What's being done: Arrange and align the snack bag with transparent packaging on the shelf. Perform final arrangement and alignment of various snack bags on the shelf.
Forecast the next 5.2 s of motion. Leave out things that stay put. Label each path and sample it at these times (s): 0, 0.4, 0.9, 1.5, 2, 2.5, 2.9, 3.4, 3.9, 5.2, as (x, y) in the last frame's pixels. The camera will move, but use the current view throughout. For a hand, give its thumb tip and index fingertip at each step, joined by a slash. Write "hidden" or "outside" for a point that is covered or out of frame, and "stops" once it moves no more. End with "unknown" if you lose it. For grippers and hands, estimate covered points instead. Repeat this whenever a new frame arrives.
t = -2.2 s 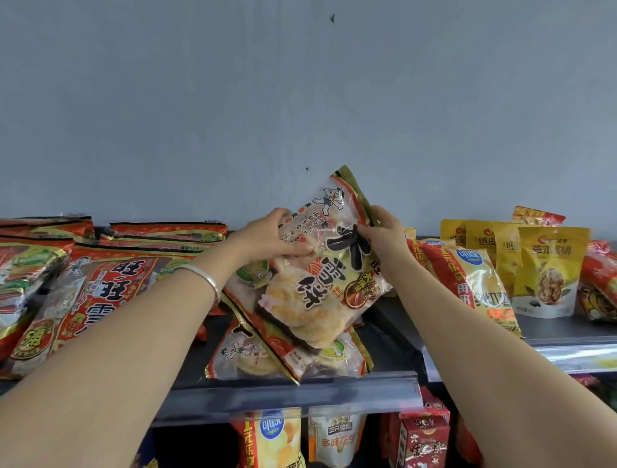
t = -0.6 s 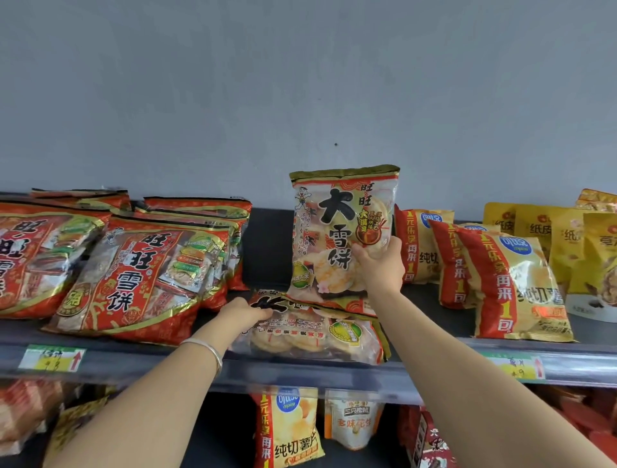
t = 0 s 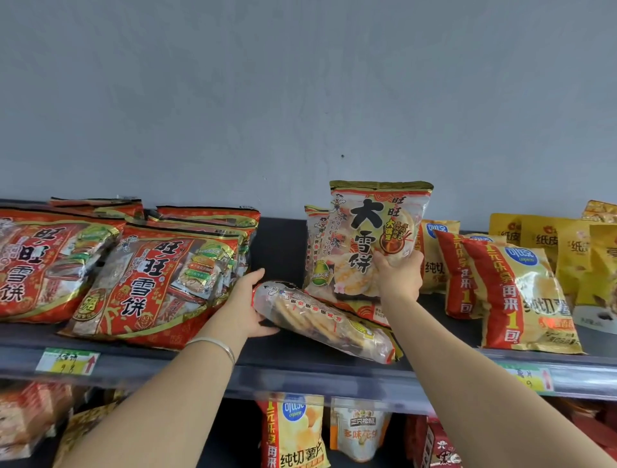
clear rice cracker bag with gold edges: (374, 249) (375, 251) (400, 227) (442, 230) (433, 243) (445, 242) (444, 244) (362, 262) (351, 288) (258, 233)
clear rice cracker bag with gold edges: (323, 322) (326, 325) (303, 299) (353, 286) (355, 285) (352, 275) (344, 274) (349, 218) stops
left hand: (272, 273)/(280, 293) (302, 280)/(278, 304) (280, 255)/(250, 267) (336, 233)/(327, 235) (336, 259)/(301, 226) (321, 294)/(338, 248) (361, 272)/(350, 253) (332, 289)/(309, 260) (330, 316)/(304, 287) (309, 308)/(313, 297)
right hand: (378, 250)/(403, 254) (377, 255)/(400, 257) (402, 233)/(429, 232) (444, 238)/(475, 233) (439, 251)/(472, 241) (457, 247)/(488, 239) (459, 244)/(491, 235) (385, 264)/(401, 257) (375, 287)/(400, 272) (324, 301)/(322, 283)

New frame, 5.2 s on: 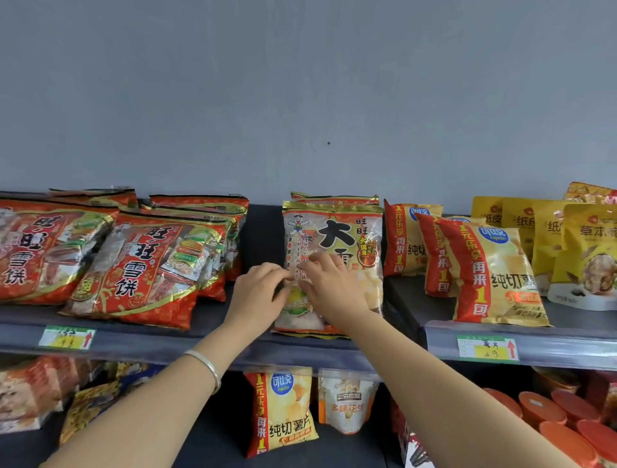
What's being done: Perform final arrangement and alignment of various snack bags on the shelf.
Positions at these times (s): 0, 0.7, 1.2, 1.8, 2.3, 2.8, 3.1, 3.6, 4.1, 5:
clear rice cracker bag with gold edges: (331, 270) (331, 270) (331, 270) (331, 270) (331, 270) (331, 270) (331, 270) (331, 270) (331, 270) (343, 277)
red rice cracker bag: (145, 270) (147, 272) (159, 271) (159, 271) (159, 271) (159, 274) (187, 273) (186, 272) (169, 243) (169, 243)
red rice cracker bag: (188, 213) (188, 213) (198, 216) (210, 215) (210, 217) (207, 216) (221, 215) stops
left hand: (287, 285)/(291, 275) (171, 215)/(177, 205) (195, 203)/(197, 196) (203, 206)/(199, 206) (200, 195)/(197, 197) (199, 219)/(193, 220) (214, 214)/(208, 218) (215, 213)/(209, 215) (218, 201)/(220, 199) (328, 280)/(292, 244)
right hand: (301, 279)/(300, 263) (205, 214)/(210, 202) (214, 199)/(215, 189) (229, 196)/(227, 196) (215, 192)/(219, 192) (218, 210)/(220, 210) (227, 207)/(226, 207) (222, 203)/(227, 197) (232, 197)/(236, 185) (325, 255)/(365, 232)

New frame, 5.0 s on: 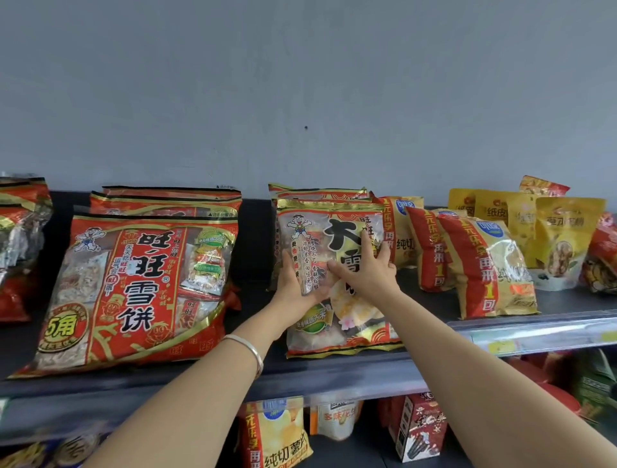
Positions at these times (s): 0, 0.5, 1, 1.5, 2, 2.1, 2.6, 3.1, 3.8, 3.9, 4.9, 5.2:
red rice cracker bag: (12, 256) (12, 256) (12, 256) (12, 256) (12, 256) (12, 256) (12, 256) (12, 256) (12, 256) (12, 256) outside outside
red rice cracker bag: outside outside outside outside (12, 206) (21, 208) (54, 211) (37, 210) (58, 211) (58, 211) (49, 201) (49, 201)
red rice cracker bag: outside outside outside outside outside outside (16, 183) outside (7, 184) (6, 184) (34, 183) (34, 183)
left hand: (335, 287)/(283, 247) (246, 258)/(243, 236) outside outside outside outside outside outside outside outside outside outside
right hand: (327, 258)/(365, 229) (254, 245)/(261, 220) (6, 225)/(18, 201) outside outside/(0, 166) outside/(6, 174) (32, 168)/(31, 172) outside (13, 181)/(14, 178) (6, 173)/(14, 176) outside outside

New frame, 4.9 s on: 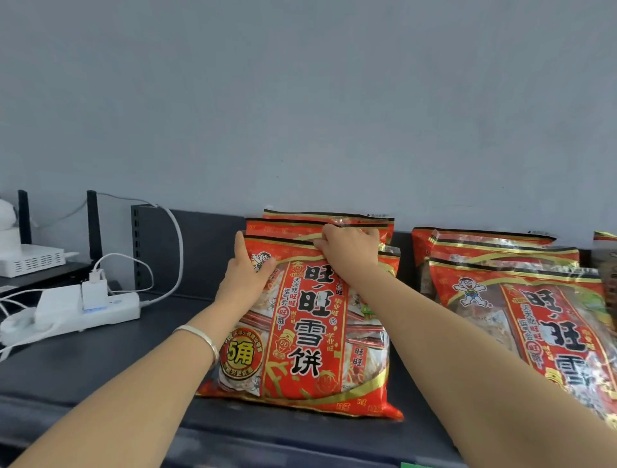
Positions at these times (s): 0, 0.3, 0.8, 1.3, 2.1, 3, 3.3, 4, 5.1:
red rice cracker bag: (535, 347) (535, 347) (535, 347) (507, 354) (492, 343) stops
red rice cracker bag: (308, 328) (299, 325) (284, 311) (284, 311) (284, 311) hidden hidden hidden hidden
left hand: (276, 255)/(240, 229) (282, 260)/(251, 231) (450, 303)/(439, 284) (526, 393)/(458, 305) outside outside outside outside outside
right hand: (317, 234)/(327, 241) (335, 252)/(339, 228) (465, 294)/(462, 269) (517, 354)/(588, 317) outside outside outside outside outside

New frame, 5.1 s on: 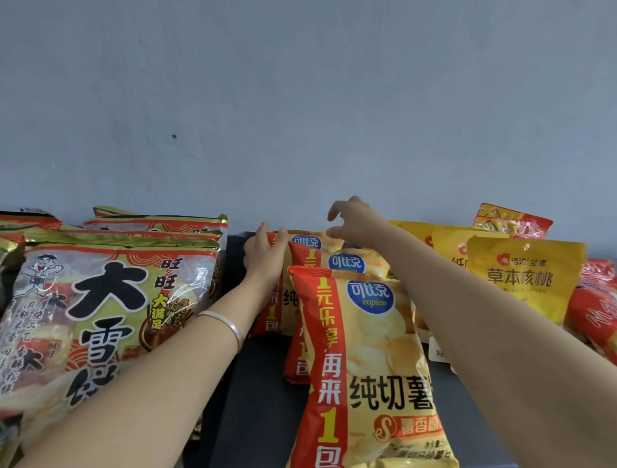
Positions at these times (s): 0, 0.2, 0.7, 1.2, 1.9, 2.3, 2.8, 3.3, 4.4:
yellow and red potato chip bag: (366, 371) (366, 371) (366, 371) (366, 371) (331, 356) (326, 356) (356, 339) stops
yellow and red potato chip bag: (323, 304) (326, 304) (302, 307) (291, 309) (322, 258) stops
yellow and red potato chip bag: (294, 275) (295, 276) (306, 245) (312, 241) stops
yellow walnut pouch: (521, 299) (521, 299) (521, 299) (521, 299) (521, 299) (521, 299) (521, 299) (508, 311) (516, 332)
yellow walnut pouch: (458, 277) (458, 277) (458, 277) (458, 277) (458, 277) (458, 277) (458, 277) (437, 288) (494, 239)
left hand: (283, 222)/(266, 218) (286, 227)/(286, 236) (292, 254)/(291, 256) (275, 254)/(252, 242) (346, 348)/(305, 277) (334, 340)/(298, 275) (506, 359)/(475, 290) (502, 355)/(448, 297) (461, 256)/(458, 268)
right hand: (324, 229)/(327, 216) (339, 243)/(344, 241) (332, 242)/(333, 244) (351, 236)/(356, 219) (359, 271)/(365, 264) (367, 281)/(380, 255) (531, 310)/(546, 277) (539, 325)/(577, 302) (592, 263)/(568, 258)

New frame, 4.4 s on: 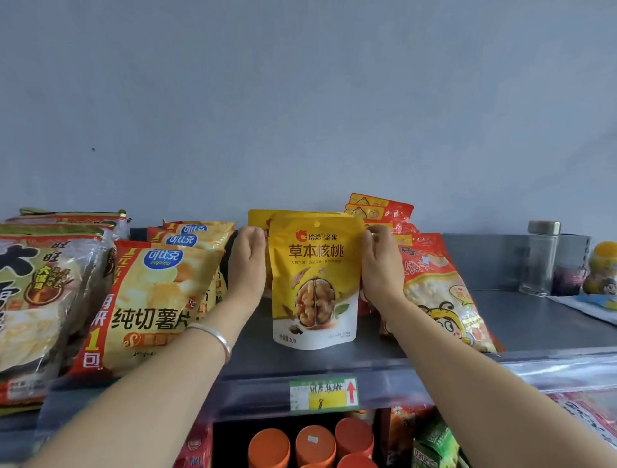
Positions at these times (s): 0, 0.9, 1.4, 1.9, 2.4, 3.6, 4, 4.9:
yellow walnut pouch: (258, 220) (258, 220) (258, 220) (258, 220) (258, 220) (285, 210) (287, 208) hidden
left hand: (258, 226)/(267, 236) (301, 211)/(307, 208) (299, 209)/(304, 209) (288, 214)/(288, 215) (289, 211)/(289, 214) (296, 209)/(296, 210) (294, 199)/(295, 202) (271, 181)/(279, 181)
right hand: (367, 229)/(365, 228) (321, 221)/(319, 219) (307, 223)/(305, 227) (322, 218)/(320, 215) (324, 216)/(321, 216) (306, 211)/(303, 213) (303, 209)/(298, 210) (359, 199)/(352, 198)

